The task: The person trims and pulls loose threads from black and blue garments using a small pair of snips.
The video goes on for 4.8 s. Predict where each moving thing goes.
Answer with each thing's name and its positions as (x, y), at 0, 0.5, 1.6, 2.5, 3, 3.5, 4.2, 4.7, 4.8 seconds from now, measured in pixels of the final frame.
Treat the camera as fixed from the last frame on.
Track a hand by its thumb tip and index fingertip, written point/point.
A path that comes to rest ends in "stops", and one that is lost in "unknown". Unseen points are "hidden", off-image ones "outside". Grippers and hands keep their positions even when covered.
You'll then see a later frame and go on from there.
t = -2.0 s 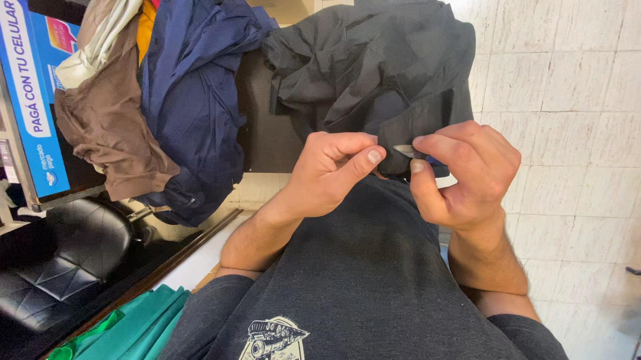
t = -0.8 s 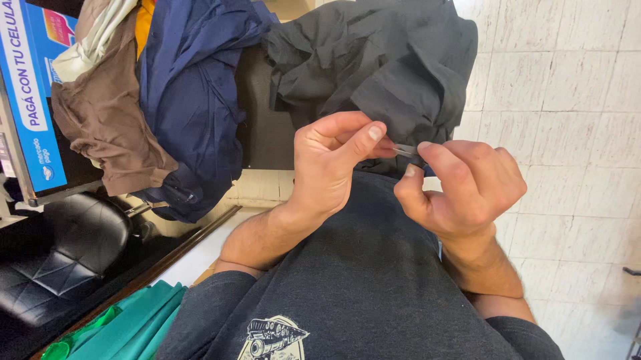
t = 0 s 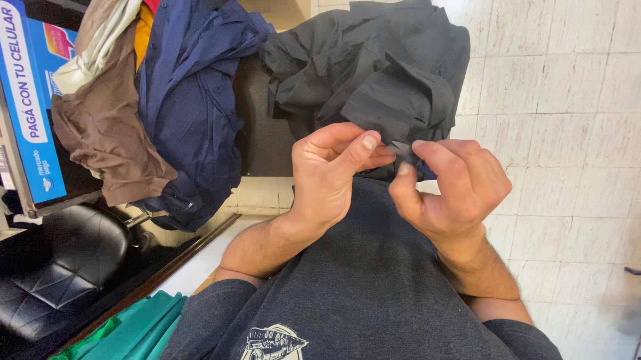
small blue-handled thread snips: (413, 156) (410, 158) (427, 168) (430, 156) (435, 162) (460, 205) (453, 157) (437, 156) (439, 159)
black shirt: (373, 80) (373, 84) (372, 88) (372, 89) (372, 96) (378, 94) (378, 103) (375, 94) (373, 100)
left hand: (373, 138)/(371, 137) (373, 136)/(369, 135) (379, 147)/(370, 140) (388, 147)/(385, 148) (380, 169)/(394, 165) (376, 146)/(385, 142) (383, 166)/(388, 169) (386, 183)/(386, 182) (380, 185)/(392, 183)
right hand: (408, 159)/(415, 145) (407, 161)/(414, 149) (385, 151)/(403, 138) (389, 154)/(407, 158) (402, 169)/(412, 169) (441, 220)/(434, 216) (425, 147)/(435, 153) (395, 152)/(412, 152) (399, 150)/(415, 142)

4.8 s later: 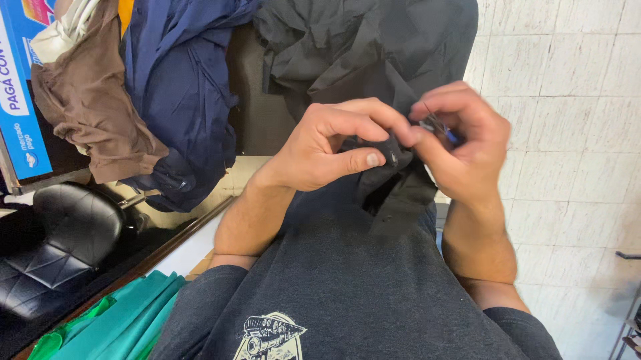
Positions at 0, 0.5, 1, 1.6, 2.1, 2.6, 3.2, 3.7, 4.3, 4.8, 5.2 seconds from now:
small blue-handled thread snips: (444, 132) (442, 168) (441, 163) (439, 160) (438, 161) (435, 168) (439, 171) (471, 165) (456, 161) (445, 155) (438, 157)
left hand: (382, 157)/(394, 155) (391, 156)/(396, 155) (390, 155)/(396, 154) (389, 150)/(394, 149) (389, 152)/(395, 151) (390, 166)/(400, 163) (395, 174)/(408, 167) (402, 152)/(409, 151) (405, 148)/(405, 145) (391, 147)/(401, 140) (394, 149)/(403, 142)
right hand: (402, 123)/(419, 114) (426, 161)/(439, 142) (421, 158)/(437, 139) (417, 154)/(433, 135) (416, 153)/(432, 136) (412, 167)/(427, 146) (413, 173)/(428, 151) (440, 177)/(459, 142) (423, 149)/(432, 149) (436, 168)/(428, 147) (425, 163)/(434, 157)

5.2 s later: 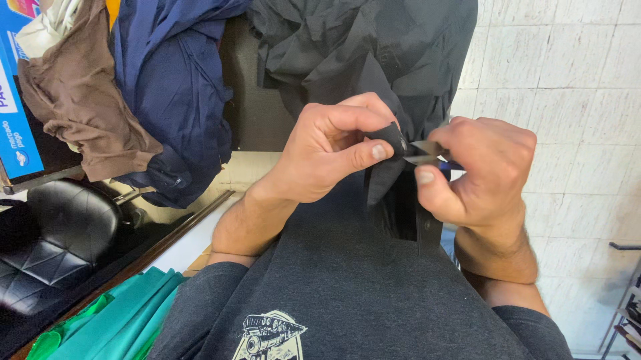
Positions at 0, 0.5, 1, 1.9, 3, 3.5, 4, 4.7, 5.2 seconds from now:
small blue-handled thread snips: (436, 157) (428, 158) (427, 158) (425, 172) (514, 141) (544, 133) (514, 131) outside (486, 137)
black shirt: (369, 65) (370, 63) (373, 65) (374, 69) (370, 43) (382, 61) (385, 55) (379, 55) (372, 56)
left hand: (390, 149)/(400, 142) (396, 157)/(399, 149) (396, 159)/(400, 155) (383, 162)/(376, 177) (389, 118)/(400, 61) (396, 146)/(392, 158) (435, 180)/(423, 121) (337, 135)/(352, 124) (346, 94)/(330, 70)
right hand: (423, 163)/(432, 156) (419, 165)/(430, 159) (429, 162)/(436, 166) (424, 182)/(426, 174) (442, 140)/(492, 156) (480, 122)/(523, 150) (446, 126)/(489, 147) (628, 155)/outside (442, 130)/(475, 155)

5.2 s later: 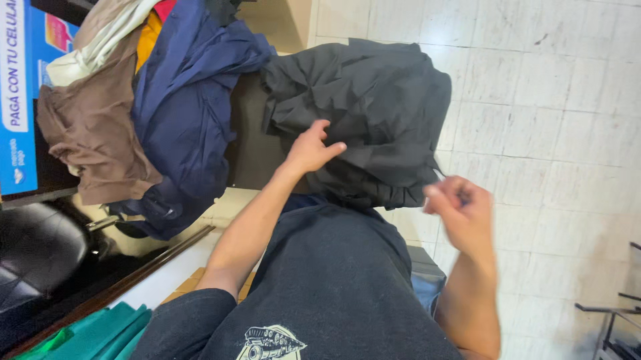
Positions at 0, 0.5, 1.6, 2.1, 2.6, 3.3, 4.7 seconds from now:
small blue-handled thread snips: (460, 198) (467, 210) (601, 233) (488, 330) (440, 335) (473, 174) (301, 164)
black shirt: (366, 120) (363, 126) (433, 199) (257, 294) outside (383, 160) (358, 101)
navy blue shirt: (188, 115) (188, 115) (188, 115) (188, 115) (188, 115) (188, 115) (220, 136)
left hand: (342, 148)/(328, 126) (349, 156)/(353, 154) (374, 200)/(375, 201) outside unknown
right hand: (424, 188)/(451, 212) (425, 201)/(454, 225) (561, 232)/(605, 245) (459, 352)/(494, 326) outside/(450, 340) (440, 176)/(460, 181) (283, 165)/(293, 168)

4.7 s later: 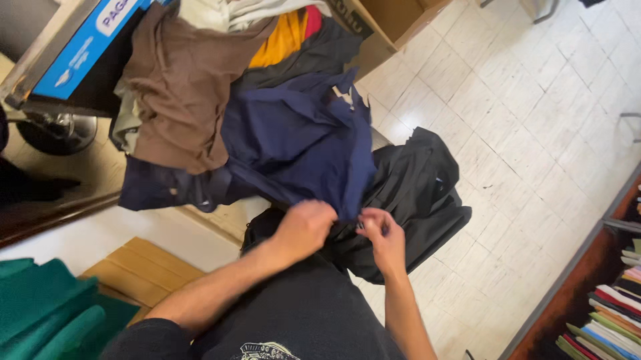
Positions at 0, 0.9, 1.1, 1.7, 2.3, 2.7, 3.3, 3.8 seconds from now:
small blue-handled thread snips: (382, 229) (507, 335) (506, 341) outside outside outside (478, 351) outside
navy blue shirt: (301, 145) (369, 253) (396, 280) (506, 327) (516, 341) (528, 352) (540, 331) (557, 350)
left hand: (329, 221)/(329, 225) (275, 220)/(273, 211) (339, 262)/(339, 253) (452, 322)/(444, 278) (430, 303)/(467, 304) (453, 302)/(441, 311) (450, 293)/(485, 305) (518, 336)/(521, 320)
right hand: (364, 219)/(370, 226) (466, 327)/(485, 329) (478, 292)/(493, 329) outside outside (598, 348)/outside (447, 333)/(475, 357) (405, 358)/outside

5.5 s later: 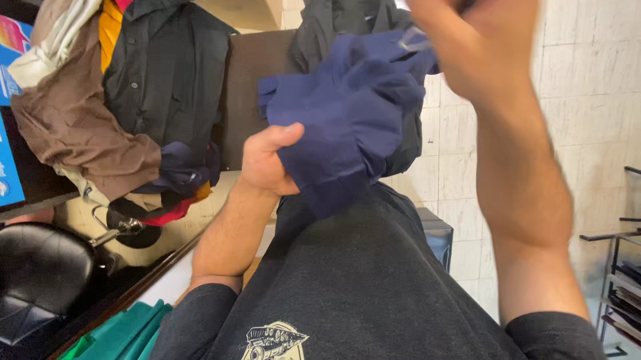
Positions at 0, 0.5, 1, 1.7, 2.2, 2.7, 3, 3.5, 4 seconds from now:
small blue-handled thread snips: hidden (467, 133) (427, 122) (434, 81) (424, 64) (413, 50) (417, 89) (405, 146) (393, 152)
navy blue shirt: (346, 115) (343, 109) (344, 95) (346, 91) (339, 69) (327, 96) (323, 102) (338, 108) (336, 109)
left hand: (296, 127)/(334, 122) (275, 132)/(315, 125) (276, 117)/(309, 96) (284, 121)/(314, 110) (324, 117)/(322, 99) (299, 123)/(305, 116) (295, 134)/(301, 122) (308, 145)/(305, 146) (310, 148)/(291, 156)
right hand: outside/(471, 22) (426, 128)/(444, 110) (387, 119)/(392, 114) (391, 78)/(406, 81) (386, 65)/(399, 69) (372, 56)/(386, 58) (380, 102)/(406, 58) (408, 150)/(413, 142) (403, 148)/(420, 154)

